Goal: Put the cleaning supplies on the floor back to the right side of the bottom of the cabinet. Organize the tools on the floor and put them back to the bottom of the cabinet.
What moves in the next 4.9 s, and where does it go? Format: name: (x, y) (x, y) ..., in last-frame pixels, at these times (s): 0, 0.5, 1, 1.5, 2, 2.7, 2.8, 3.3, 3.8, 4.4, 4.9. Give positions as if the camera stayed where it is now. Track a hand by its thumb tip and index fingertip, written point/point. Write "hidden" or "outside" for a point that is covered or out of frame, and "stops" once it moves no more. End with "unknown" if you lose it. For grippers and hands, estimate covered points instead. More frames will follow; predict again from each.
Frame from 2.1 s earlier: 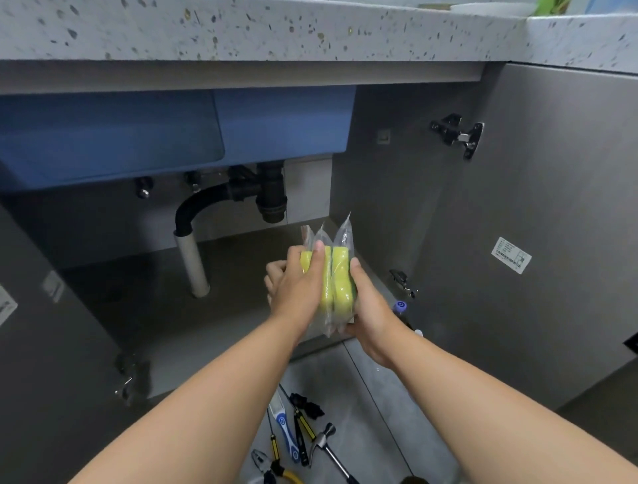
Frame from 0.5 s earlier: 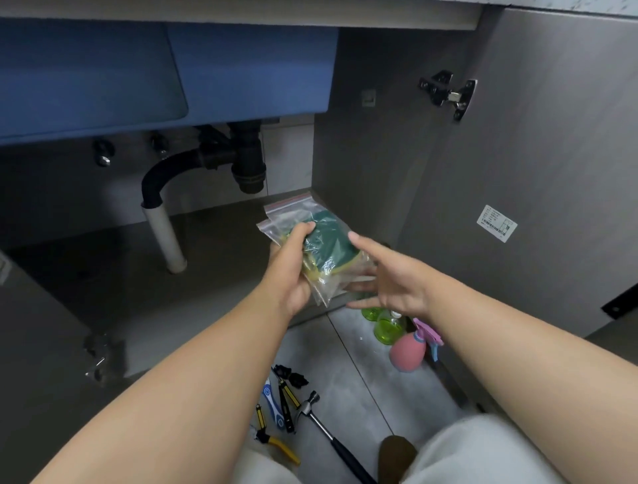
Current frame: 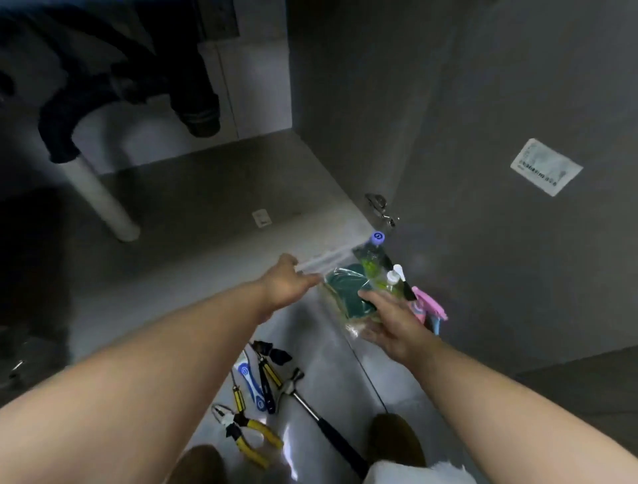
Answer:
claw hammer: (320, 419) (320, 419) (320, 419) (320, 419) (320, 419) (308, 409) (309, 411) (288, 398) (250, 386) (246, 384) (174, 412)
black-handled adjustable wrench: hidden hidden (131, 473) (131, 473) (131, 473) (144, 468) (146, 467) (154, 464) (197, 450) (218, 441) (229, 463)
yellow utility knife: hidden hidden (157, 391) (157, 391) (157, 391) (157, 391) (160, 389) (190, 361) stops
screwdriver with black dotted grip: hidden hidden (184, 389) (184, 389) (184, 389) (184, 389) (184, 389) (202, 381) (205, 366) stops
long yellow striped screwdriver: hidden hidden (166, 414) (166, 414) (166, 414) (166, 414) (166, 414) (185, 400) (172, 375) stops
left hand: (323, 271)/(300, 264) (311, 330)/(303, 329) (259, 318)/(259, 308) (137, 344)/(153, 327) (130, 419)/(143, 405) (175, 430)/(149, 397) (180, 431)/(130, 402) (205, 416)/(178, 375) (198, 445)/(180, 426) (211, 450)/(211, 445) (172, 399)/(184, 395)
right hand: (357, 296)/(357, 291) (352, 291)/(351, 307) (334, 299)/(340, 312) (212, 317)/(229, 296) (237, 383)/(250, 366) (308, 425)/(308, 406) (309, 427)/(303, 405) (280, 392)/(283, 392) (242, 381)/(246, 382) (238, 378)/(241, 377) (167, 417)/(168, 410)

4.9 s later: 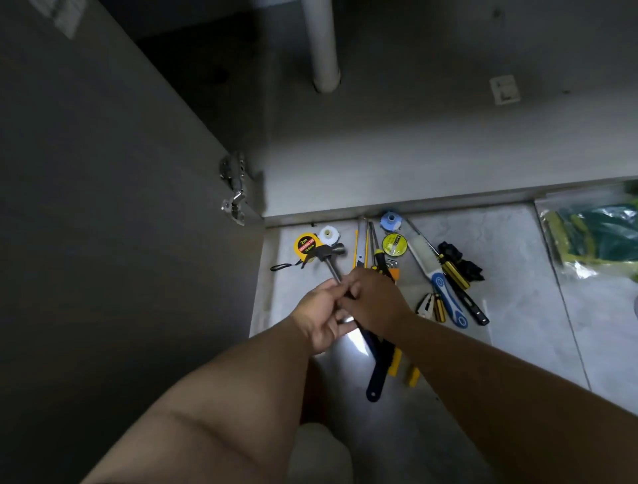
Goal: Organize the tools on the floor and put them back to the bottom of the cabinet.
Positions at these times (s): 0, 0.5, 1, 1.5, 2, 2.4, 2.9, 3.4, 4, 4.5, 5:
claw hammer: (349, 294) (298, 281) (305, 286) (292, 273) (291, 263) (290, 269) stops
yellow tape measure: (307, 245) (307, 245) (307, 245) (307, 245) (307, 245) (338, 270) (488, 253) (506, 233) (494, 231) stops
white plastic fitting: (329, 234) (329, 234) (329, 234) (329, 234) (329, 234) (329, 234) (329, 234) (334, 238) (339, 243) (353, 233) (418, 240)
blue plastic fitting: (391, 221) (391, 221) (391, 221) (391, 221) (391, 221) (391, 221) (391, 221) (391, 221) (387, 221) (464, 234) (525, 216)
left hand: (350, 281)/(362, 283) (292, 267)/(302, 261) (304, 281)/(301, 256) (286, 271)/(290, 262) (304, 259)/(293, 254) (353, 269)/(331, 266) (416, 245)/(404, 265) (351, 254)/(345, 224) (341, 245)/(339, 234) (358, 232)/(350, 230) (426, 243)/(414, 236)
right hand: (344, 297)/(346, 291) (372, 298)/(362, 293) (376, 302)/(365, 296) (374, 295)/(363, 289) (379, 295)/(368, 289) (388, 290)/(378, 276) (478, 255)/(493, 253) (499, 248)/(523, 231) (399, 236)/(385, 214) (470, 232)/(465, 232) (543, 222)/(529, 221)

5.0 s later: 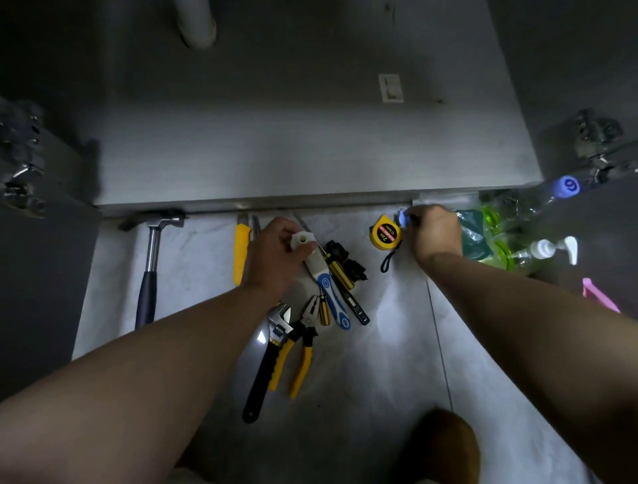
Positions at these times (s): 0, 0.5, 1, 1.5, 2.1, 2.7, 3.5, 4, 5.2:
yellow-handled pliers: (301, 339) (301, 339) (301, 339) (301, 339) (301, 339) (300, 344) (255, 279) (188, 276) (189, 276)
black-handled adjustable wrench: (267, 363) (267, 363) (267, 363) (267, 363) (267, 363) (267, 363) (267, 363) (261, 369) (265, 316)
yellow utility knife: (241, 250) (241, 250) (241, 250) (241, 250) (244, 248) (246, 268) (241, 274) (237, 279) (237, 279)
white plastic fitting: (303, 240) (316, 243) (355, 252) (409, 249) stops
left hand: (312, 243)/(300, 234) (324, 247)/(315, 233) (356, 260)/(348, 244) (323, 277)/(328, 263) (252, 267)/(240, 237) (260, 286)/(247, 262) (279, 311)/(254, 274) (213, 295)/(188, 289) (206, 298)/(176, 281)
right hand: (418, 223)/(407, 222) (398, 233)/(409, 206) (368, 252)/(363, 249) (422, 249)/(413, 246) (323, 294)/(320, 286) (324, 333)/(295, 313) (272, 273)/(260, 254) (265, 366)/(252, 346) (269, 317)/(265, 312)

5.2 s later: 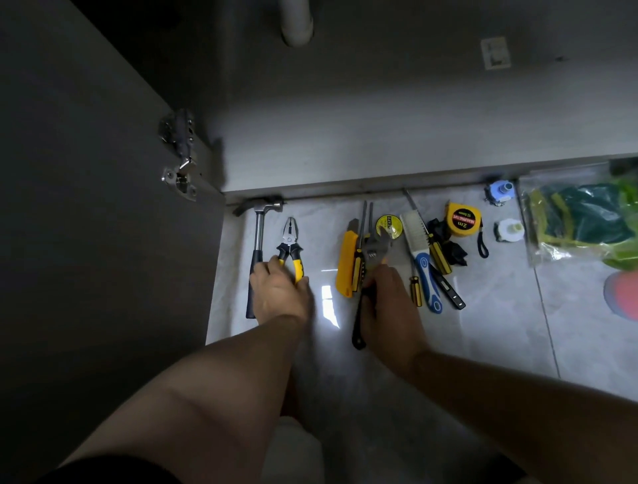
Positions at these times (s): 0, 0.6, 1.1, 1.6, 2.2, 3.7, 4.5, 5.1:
black-handled adjustable wrench: (367, 289) (312, 264) (316, 260) stops
yellow utility knife: (347, 258) (347, 258) (345, 233) (353, 248) (416, 272) (401, 277) (345, 254) (343, 255)
screwdriver with black dotted grip: (363, 245) (363, 245) (372, 250) (380, 254) (477, 286) (420, 246) (397, 259) (380, 257)
long yellow striped screwdriver: (359, 255) (359, 255) (359, 255) (359, 255) (424, 270) hidden (419, 244) (421, 247)
left hand: (304, 275)/(279, 259) (299, 268)/(273, 253) (299, 269)/(271, 253) (362, 269)/(351, 229) (422, 290)/(412, 248) (402, 295)/(399, 276) (344, 275)/(338, 257) (390, 268)/(383, 265)
right hand: (366, 293)/(363, 288) (316, 271)/(310, 258) (344, 278)/(336, 257) (381, 282)/(378, 251) (488, 297)/(469, 289) (411, 273)/(413, 254) (396, 294)/(394, 271) (388, 301)/(410, 273)

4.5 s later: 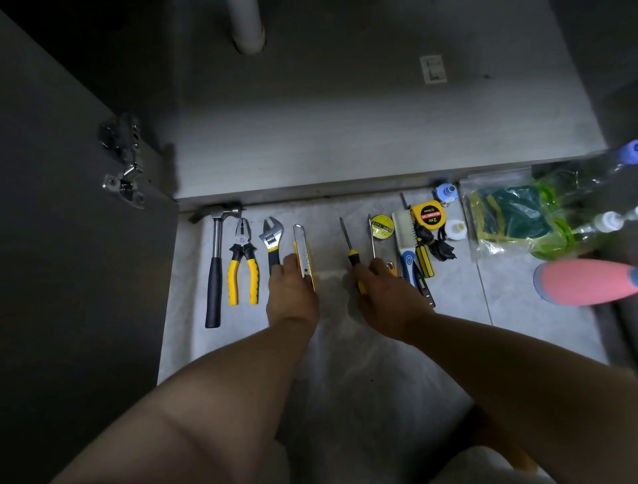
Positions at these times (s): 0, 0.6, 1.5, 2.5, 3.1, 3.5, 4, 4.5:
screwdriver with black dotted grip: (354, 259) (338, 259) (335, 262) (321, 254) stops
long yellow striped screwdriver: (373, 245) (374, 247) (349, 256) stops
small yellow screwdriver: (381, 281) (381, 281) (381, 281) (381, 281) (402, 283) (400, 283) (359, 266) (372, 272)
left hand: (304, 278)/(298, 261) (348, 269)/(342, 267) (309, 282)/(299, 242) (328, 283)/(326, 253) (330, 282)/(329, 257) (339, 287)/(338, 254) (356, 284)/(358, 256) (360, 289)/(356, 258)
right hand: (354, 294)/(351, 271) (347, 301)/(366, 273) (349, 281)/(356, 270) (347, 283)/(357, 280) (407, 290)/(410, 292) (391, 296)/(400, 301) (357, 288)/(368, 282) (382, 282)/(390, 264)

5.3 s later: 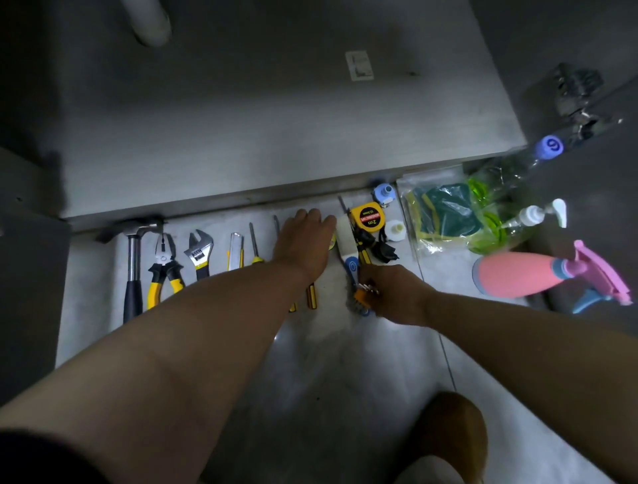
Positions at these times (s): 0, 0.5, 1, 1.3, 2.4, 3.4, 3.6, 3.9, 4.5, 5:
yellow-labelled tape roll: (331, 240) (381, 279) (402, 292) (415, 300) stops
hex key set in orange holder: (363, 295) (425, 305) hidden hidden (432, 296) stops
blue and white scrub brush: (351, 261) (351, 261) (351, 261) (351, 261) (351, 261) (351, 261) (351, 261) (350, 264) (449, 315) (506, 342)
long yellow striped screwdriver: (363, 250) (363, 250) (363, 250) (363, 250) (306, 267) (305, 273) stops
small yellow screwdriver: (311, 292) (311, 292) (311, 292) (309, 252) hidden (321, 275) (322, 274) (325, 269) stops
black voltage tester pen: (371, 294) (371, 294) (371, 294) (371, 294) (371, 294) hidden hidden hidden (368, 293) (359, 276)
left hand: (317, 246)/(327, 224) (392, 289)/(386, 263) (375, 292)/(381, 273) (321, 290)/(328, 262) (293, 285)/(299, 260) (317, 298)/(310, 258) (314, 299)/(309, 256) (314, 302)/(309, 256) (371, 316)/(369, 279) (388, 332)/(406, 294)
right hand: (368, 293)/(362, 286) (422, 297)/(422, 295) (408, 288)/(411, 285) (369, 265)/(376, 265) (319, 310)/(321, 297) (330, 282)/(337, 281) (329, 279)/(341, 279) (349, 275)/(361, 268) (441, 329)/(451, 342) (500, 355)/(511, 354)

